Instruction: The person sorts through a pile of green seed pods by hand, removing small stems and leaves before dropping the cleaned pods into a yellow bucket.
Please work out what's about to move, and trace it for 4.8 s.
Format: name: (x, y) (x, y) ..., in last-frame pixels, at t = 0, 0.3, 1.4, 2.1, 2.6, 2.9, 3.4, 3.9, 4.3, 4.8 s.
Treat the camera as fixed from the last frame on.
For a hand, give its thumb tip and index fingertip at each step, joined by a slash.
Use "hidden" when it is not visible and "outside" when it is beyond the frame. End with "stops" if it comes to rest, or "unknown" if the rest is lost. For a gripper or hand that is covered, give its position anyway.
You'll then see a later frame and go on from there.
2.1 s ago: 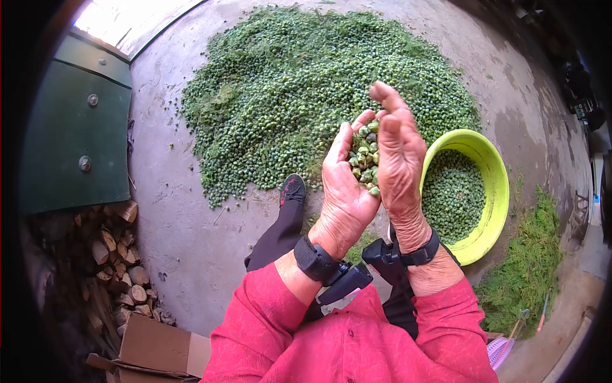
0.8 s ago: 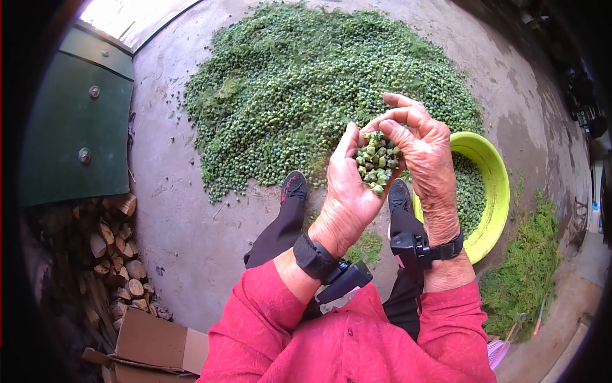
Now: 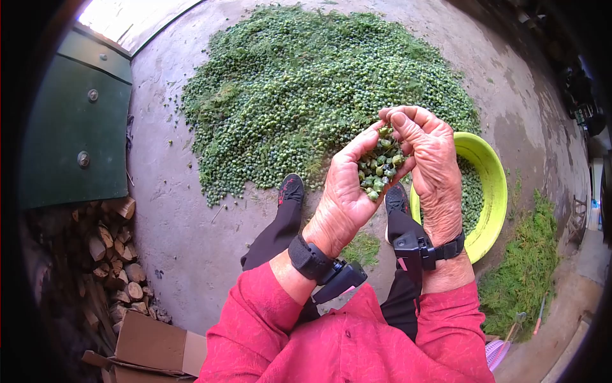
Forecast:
handful of green seed pods: (381, 165) (382, 167) (371, 159) (370, 158) (370, 157) (366, 153) (356, 137) (354, 143) stops
left hand: (368, 129)/(386, 123) (374, 133)/(389, 130) (356, 125)/(372, 124) (354, 126)/(372, 122) (357, 124)/(375, 121) (350, 121)/(366, 119) (350, 117)/(366, 115) (340, 112)/(353, 106) (334, 111)/(355, 104) (331, 112)/(357, 101)
right hand: (393, 113)/(389, 110) (391, 116)/(389, 113) (391, 139)/(388, 130) (390, 134)/(389, 127) (399, 124)/(398, 117) (401, 132)/(397, 130) (351, 176)/(353, 169) (397, 141)/(389, 134) (382, 123)/(378, 103) (384, 127)/(382, 112)

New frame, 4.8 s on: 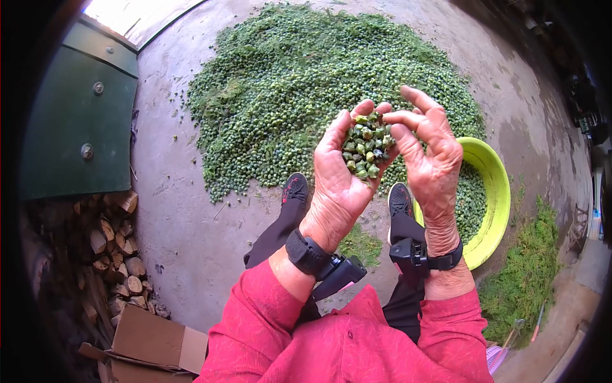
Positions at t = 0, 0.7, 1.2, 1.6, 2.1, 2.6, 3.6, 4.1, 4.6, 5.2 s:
handful of green seed pods: (367, 146) (374, 150) (376, 151) (358, 141) (333, 129) (328, 130) (381, 146) (363, 153) (372, 153) (381, 151)
left hand: (340, 112)/(367, 102) (351, 116)/(378, 108) (352, 117)/(380, 111) (332, 114)/(358, 101) (303, 108)/(328, 93) (298, 107)/(320, 94) (361, 114)/(376, 105) (296, 117)/(332, 76) (322, 135)/(348, 81) (343, 131)/(359, 88)
right hand: (394, 129)/(392, 114) (398, 125)/(393, 116) (398, 123)/(394, 118) (417, 118)/(411, 115) (348, 173)/(349, 160) (346, 199)/(347, 191) (403, 121)/(375, 108) (389, 123)/(363, 115) (398, 121)/(369, 112) (404, 124)/(385, 119)

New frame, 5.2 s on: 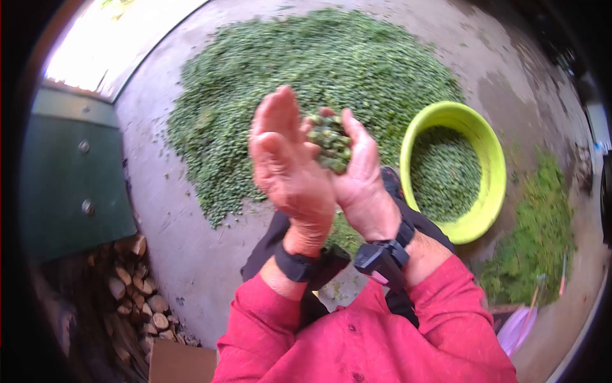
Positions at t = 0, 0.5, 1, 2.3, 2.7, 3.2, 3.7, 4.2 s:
handful of green seed pods: (330, 143) (467, 122) hidden hidden hidden hidden hidden hidden
left hand: (253, 142)/(270, 96) (267, 122)/(282, 97) (246, 116)/(258, 104) (172, 191)/(186, 172) (184, 182)/(202, 163) (197, 178)/(215, 161) (208, 179)/(221, 161) (216, 172)/(228, 158)
right hand: (347, 109)/(324, 111) (482, 122)/(470, 108) (481, 134)/(469, 129) (296, 148)/(288, 132) (301, 154)/(298, 140) (301, 155)/(301, 137) (295, 155)/(303, 134) (300, 150)/(302, 136)

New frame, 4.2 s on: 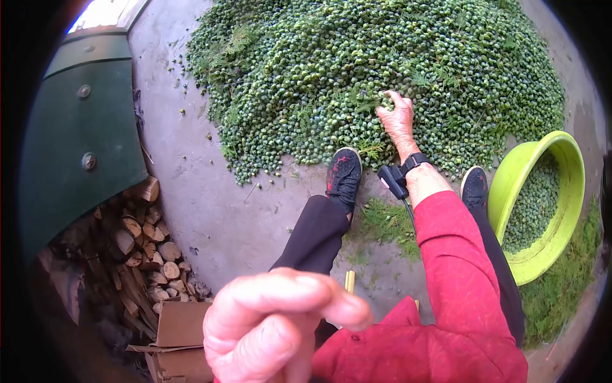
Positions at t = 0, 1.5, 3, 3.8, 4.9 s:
handful of green seed pods with leafy sprigs: (387, 102) (523, 369) (518, 310) hidden (521, 287)

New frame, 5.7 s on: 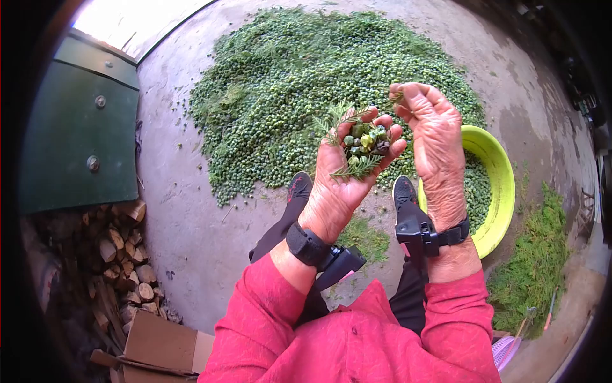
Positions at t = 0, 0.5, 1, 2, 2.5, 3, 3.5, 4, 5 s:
handful of green seed pods with leafy sprigs: (364, 146) (343, 132) (356, 152) (343, 133) (345, 132) (377, 153) (380, 163) (350, 140) (357, 146)
left hand: (345, 115)/(372, 110) (329, 104)/(353, 102) (344, 110)/(358, 108) (315, 105)/(343, 96) (318, 103)/(346, 96) (365, 116)/(383, 118) (379, 131)/(390, 130) (339, 108)/(349, 110) (347, 113)/(358, 113)
right hand: (407, 84)/(400, 85) (352, 158)/(346, 146) (360, 130)/(352, 114) (368, 136)/(366, 116) (384, 139)/(375, 136) (394, 113)/(389, 108) (389, 109)/(389, 104) (396, 135)/(390, 120) (393, 131)/(389, 127)

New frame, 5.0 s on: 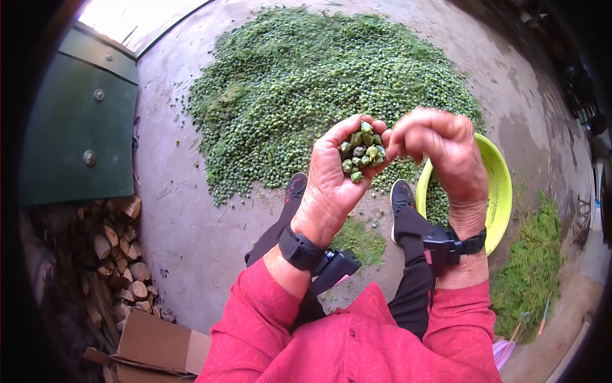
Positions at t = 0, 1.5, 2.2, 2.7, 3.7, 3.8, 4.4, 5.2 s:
handful of green seed pods with leafy sprigs: (362, 151) (371, 157) (375, 156) (381, 165) stops
left hand: (353, 117)/(364, 117) (362, 119)/(379, 117) (359, 115)/(389, 116) (382, 130)/(398, 131) (373, 127)/(391, 127) (370, 124)/(389, 125) (369, 122)/(387, 121) (380, 132)/(395, 134)
right hand: (402, 139)/(397, 134) (389, 132)/(383, 116) (406, 111)/(403, 109) (396, 113)/(396, 110) (389, 139)/(381, 126) (398, 135)/(388, 126) (392, 137)/(388, 130) (407, 112)/(406, 110)

